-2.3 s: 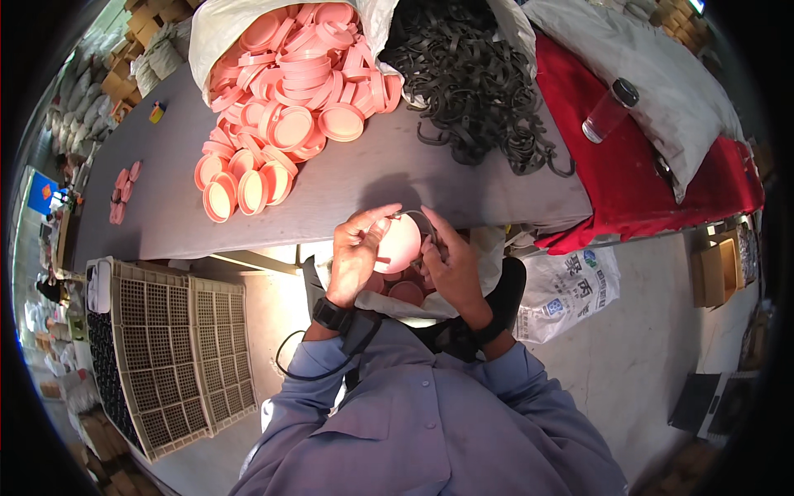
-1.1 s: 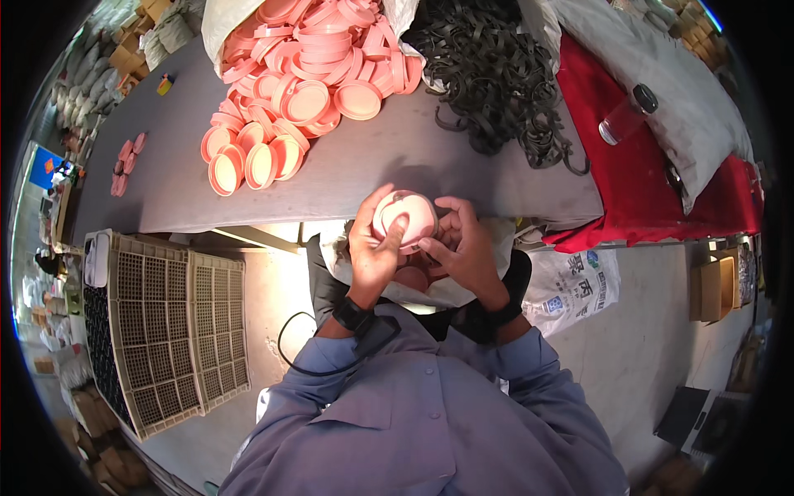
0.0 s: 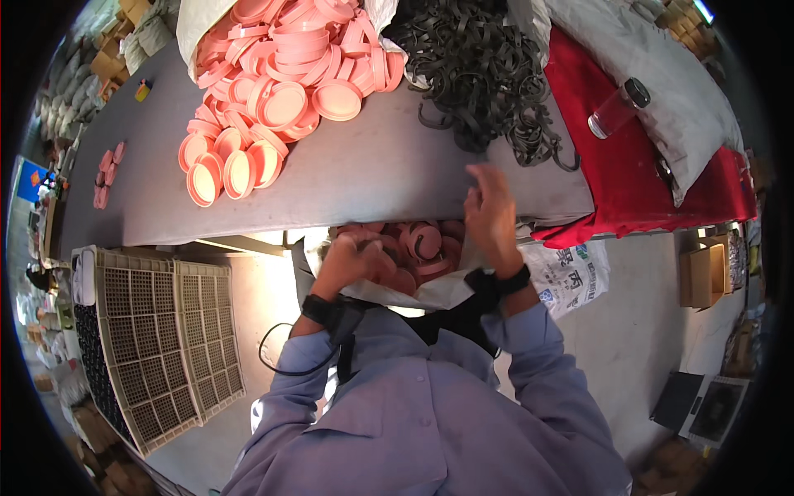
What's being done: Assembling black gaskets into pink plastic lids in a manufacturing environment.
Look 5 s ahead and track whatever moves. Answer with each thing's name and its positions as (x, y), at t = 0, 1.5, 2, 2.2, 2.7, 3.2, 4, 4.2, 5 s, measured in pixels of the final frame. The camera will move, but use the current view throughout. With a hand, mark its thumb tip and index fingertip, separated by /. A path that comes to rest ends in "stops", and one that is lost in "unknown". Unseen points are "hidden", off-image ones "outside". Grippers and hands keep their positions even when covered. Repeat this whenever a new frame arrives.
pink plastic lid: (337, 99) (395, 218) (393, 244) (379, 235) (389, 230) (396, 266) hidden hidden hidden
black gasket strip: hidden (419, 195) (392, 213) (385, 203) (373, 215) (407, 251) hidden hidden hidden
pink plastic lid: (238, 174) (238, 174) (238, 174) (238, 174) (238, 174) (238, 174) (238, 174) (238, 174) (327, 190)
black gasket strip: (568, 166) (568, 166) (568, 166) (568, 166) (568, 166) (568, 166) (568, 166) (550, 172) (439, 206)
left hand: (378, 240)/(378, 234) (394, 215)/(382, 185) (392, 220)/(396, 208) (379, 207)/(385, 198) (381, 214)/(382, 205) (390, 260)/(394, 241) (322, 207)/(310, 193) (291, 174)/(267, 151) (288, 178)/(299, 175)
right hand: (469, 193)/(467, 171) (424, 209)/(421, 188) (421, 224)/(415, 203) (404, 252)/(403, 234) (408, 246)/(412, 240) (418, 267)/(423, 251) (564, 172)/(578, 150) (559, 166)/(568, 150) (442, 212)/(437, 199)

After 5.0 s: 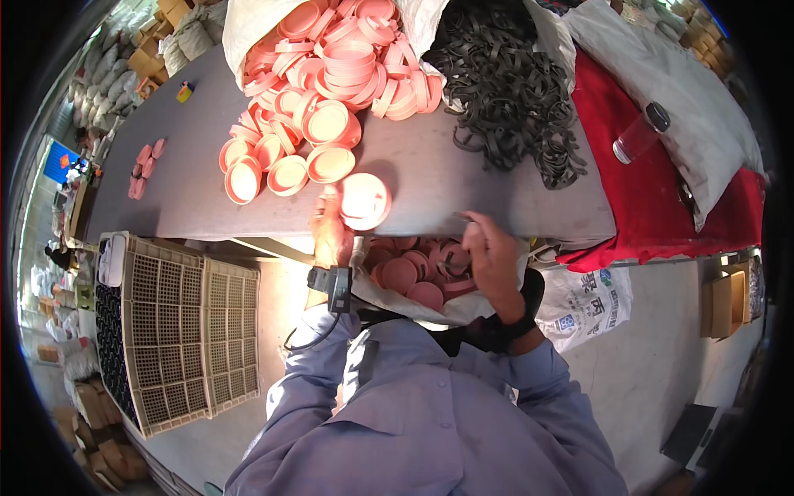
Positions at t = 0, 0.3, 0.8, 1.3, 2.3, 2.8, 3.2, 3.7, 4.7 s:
pink plastic lid: (365, 201) (411, 239) (422, 259) (418, 264) (416, 276) (439, 273) hidden hidden hidden
black gasket strip: (469, 222) (432, 224) (418, 234) (419, 238) (431, 265) (428, 264) hidden hidden hidden
pink plastic lid: (330, 162) (330, 162) (330, 162) (330, 162) (330, 162) (330, 162) (330, 162) (328, 168) (420, 214)
black gasket strip: hidden hidden hidden hidden hidden hidden hidden (492, 139) (457, 204)
left hand: (329, 187)/(340, 185) (396, 214)/(409, 205) (427, 251)/(426, 225) (416, 245)/(420, 234) (409, 266)/(413, 248) (428, 275)/(428, 246) (356, 186)/(329, 170) (335, 171)/(318, 163) (412, 219)/(398, 187)
right hand: (471, 228)/(467, 216) (443, 228)/(438, 214) (443, 240)/(437, 228) (439, 254)/(433, 237) (422, 294)/(431, 264) (443, 297)/(438, 267) (481, 244)/(481, 222) (485, 148)/(498, 129) (454, 207)/(448, 215)

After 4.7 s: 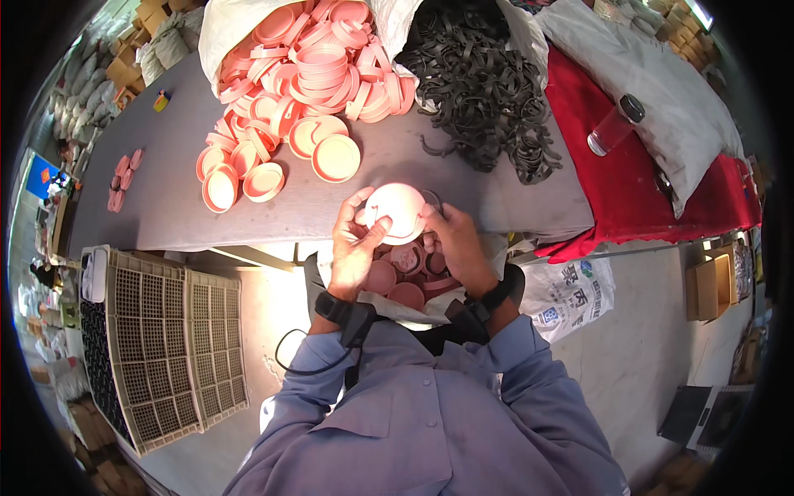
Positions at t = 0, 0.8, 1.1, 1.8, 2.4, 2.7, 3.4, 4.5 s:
pink plastic lid: (396, 213) (400, 242) (396, 240) (398, 254) (391, 264) (398, 285) (412, 289) hidden
black gasket strip: (433, 202) (409, 216) (410, 218) (389, 234) (401, 244) (404, 271) (416, 289) hidden
left hand: (389, 219)/(374, 188) (395, 223)/(401, 213) (387, 217)/(397, 210) (387, 236)/(393, 232) (384, 257)/(383, 243) (394, 278)/(395, 261) (407, 278)/(414, 266) (350, 185)/(331, 149)
right hand: (429, 205)/(425, 214) (425, 238)/(426, 217) (417, 249)/(421, 228) (411, 274)/(417, 268) (408, 283)/(413, 257) (405, 296)/(411, 277) (416, 302)/(426, 293) (426, 172)/(427, 151)

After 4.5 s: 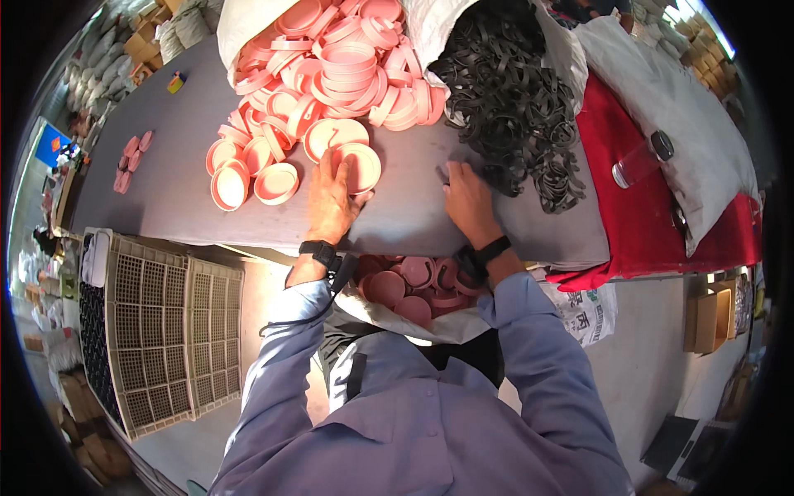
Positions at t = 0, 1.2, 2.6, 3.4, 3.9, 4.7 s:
pink plastic lid: (355, 167) (405, 248) (387, 279) (391, 276) (395, 303) hidden
black gasket strip: (444, 175) (428, 276) (398, 253) (378, 252) (402, 282) hidden
left hand: (365, 195)/(349, 156) (388, 250)/(388, 223) (385, 248)/(391, 243) (387, 245)/(391, 242) (396, 293)/(391, 273) (359, 262)/(362, 252)
right hand: (446, 189)/(449, 167) (443, 240)/(430, 255) (416, 279)/(416, 268) (406, 290)/(413, 284) (415, 297)/(413, 275) (479, 230)/(484, 207)

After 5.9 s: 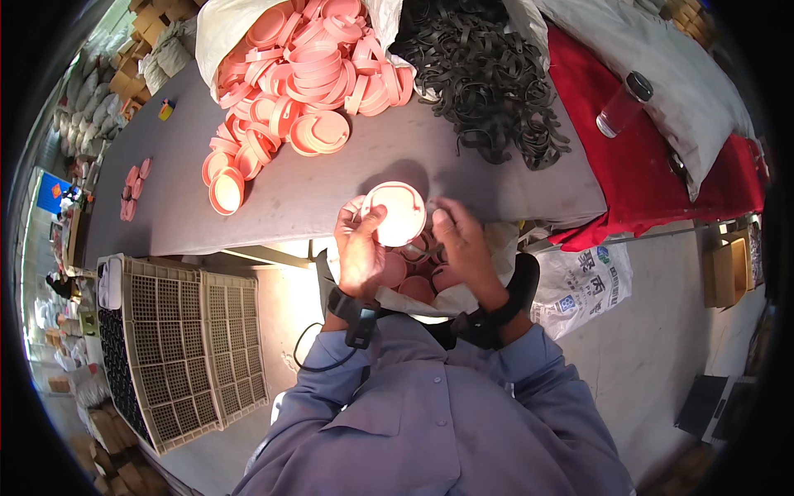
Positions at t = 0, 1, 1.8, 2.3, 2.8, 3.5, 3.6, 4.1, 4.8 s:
pink plastic lid: (393, 213) (392, 233) (413, 256) (407, 243) (409, 246) (399, 260) (398, 260) (423, 281) hidden
black gasket strip: (433, 208) (437, 244) (425, 233) (403, 263) (403, 269) (399, 239) (407, 235) (419, 277) hidden
left hand: (380, 209)/(369, 196) (386, 208)/(398, 196) (407, 234)/(422, 229) (394, 214)/(410, 209) (398, 220)/(410, 215) (391, 248)/(394, 236) (392, 251)/(390, 238) (415, 290)/(420, 257) (251, 207)/(213, 195)
right hand: (439, 212)/(434, 206) (437, 247)/(431, 227) (430, 260)/(433, 221) (424, 267)/(422, 256) (420, 272)/(420, 264) (412, 283)/(417, 268) (415, 278)/(419, 251) (428, 300)/(422, 266) (478, 207)/(482, 177)

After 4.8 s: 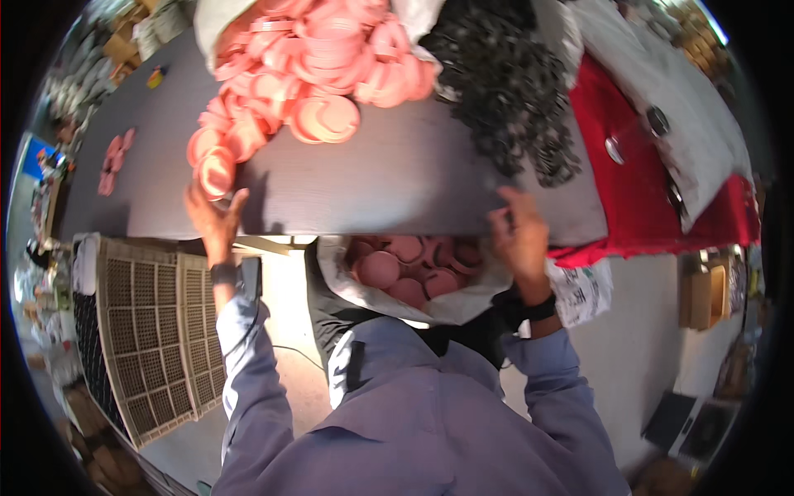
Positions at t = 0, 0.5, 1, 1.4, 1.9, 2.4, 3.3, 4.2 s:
pink plastic lid: (216, 174) (227, 169) (293, 155) (316, 170) (400, 215) (407, 255) (397, 258) (414, 282)
black gasket strip: hidden hidden hidden (487, 201) (433, 202) (421, 221) (393, 225) (413, 277)
left hand: (243, 192)/(202, 175) (248, 177)/(239, 178) (305, 161)/(298, 168) (312, 169)/(308, 168) (378, 224)/(375, 192) (401, 234)/(405, 211) (389, 219)/(402, 213) (405, 281)/(408, 253)
right hand: (491, 220)/(501, 191) (502, 168)/(510, 146) (542, 146)/(550, 138) (506, 180)/(501, 163) (431, 211)/(413, 209) (431, 226)/(431, 208) (411, 281)/(418, 263) (416, 300)/(419, 268)

